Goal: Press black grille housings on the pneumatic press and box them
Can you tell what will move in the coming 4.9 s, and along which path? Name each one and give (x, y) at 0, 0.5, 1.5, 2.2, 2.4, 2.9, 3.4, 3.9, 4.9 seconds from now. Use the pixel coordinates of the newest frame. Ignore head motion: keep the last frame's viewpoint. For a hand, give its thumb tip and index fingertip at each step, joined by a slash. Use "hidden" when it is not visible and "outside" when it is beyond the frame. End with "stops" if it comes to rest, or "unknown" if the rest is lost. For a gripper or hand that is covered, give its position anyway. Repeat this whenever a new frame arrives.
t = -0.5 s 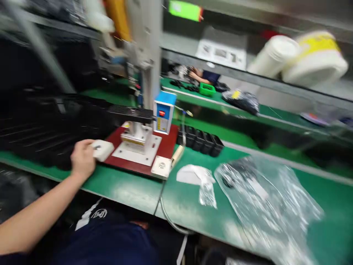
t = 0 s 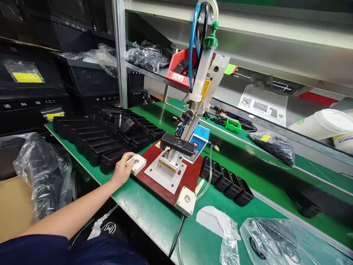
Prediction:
black hollow housing shell: hidden hidden (172, 154) (179, 138) stops
left hand: (133, 159)/(134, 156) (133, 174)/(131, 162) (163, 164)/(165, 140) (169, 130)/(172, 133) (170, 131)/(175, 128) (170, 133)/(176, 132) (168, 132)/(174, 128) (150, 142)/(153, 134) (169, 133)/(177, 131)

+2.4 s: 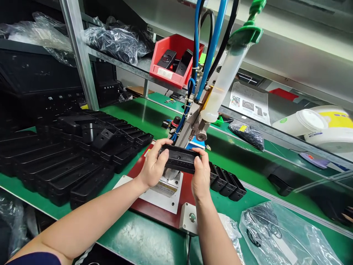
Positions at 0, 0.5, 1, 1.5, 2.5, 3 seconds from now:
left hand: (167, 149)/(171, 143) (167, 150)/(173, 146) (165, 151)/(169, 141) (142, 167)/(146, 156) (167, 152)/(175, 146) (170, 144)/(172, 141)
right hand: (197, 157)/(193, 151) (197, 159)/(191, 152) (199, 163)/(197, 150) (210, 192)/(210, 177) (194, 160)/(190, 148) (198, 159)/(193, 151)

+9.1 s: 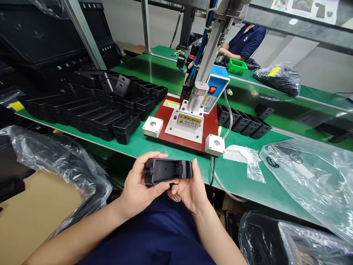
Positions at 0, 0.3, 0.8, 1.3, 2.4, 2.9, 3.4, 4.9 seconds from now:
black ribbed grille panel: (168, 171) (169, 177) (173, 158) (206, 79) (203, 89) (197, 90) (196, 88) (194, 87)
left hand: (168, 183)/(159, 154) (174, 203)/(167, 163) (158, 156)/(164, 147) (197, 67)/(194, 66) (191, 76)/(196, 76) (189, 77)/(194, 78) (151, 145)/(148, 141) (149, 141)/(153, 138)
right hand: (192, 157)/(170, 166) (194, 158)/(171, 165) (189, 160)/(190, 152) (218, 83)/(220, 74) (213, 92)/(214, 84) (211, 92)/(210, 87) (277, 165)/(276, 167) (192, 89)/(194, 72)

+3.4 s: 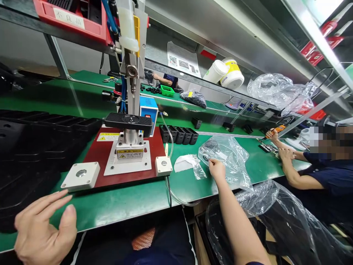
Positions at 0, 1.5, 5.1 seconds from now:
left hand: (79, 205)/(72, 202) (78, 198)/(82, 192) (159, 202)/(163, 198)
right hand: (207, 160)/(207, 161) (119, 127)/(117, 111) (260, 204)/(275, 200)

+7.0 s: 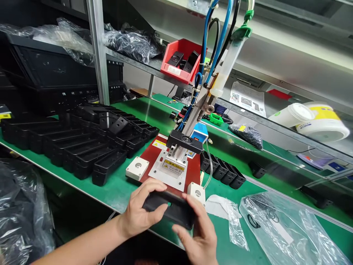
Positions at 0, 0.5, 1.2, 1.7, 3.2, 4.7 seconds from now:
black ribbed grille panel: (185, 142) (185, 142) (185, 142) (185, 142) (192, 145) (210, 210)
black hollow housing shell: (169, 208) (190, 136) (190, 138) (190, 138) (193, 138) (212, 204)
left hand: (163, 204)/(164, 192) (185, 125)/(185, 127) (179, 127)/(185, 128) (180, 127)/(185, 129) (179, 127)/(183, 128) (222, 195)/(210, 190)
right hand: (174, 229)/(186, 201) (196, 140)/(198, 132) (207, 141)/(199, 135) (206, 138)/(197, 133) (210, 131)/(203, 138) (206, 225)/(234, 216)

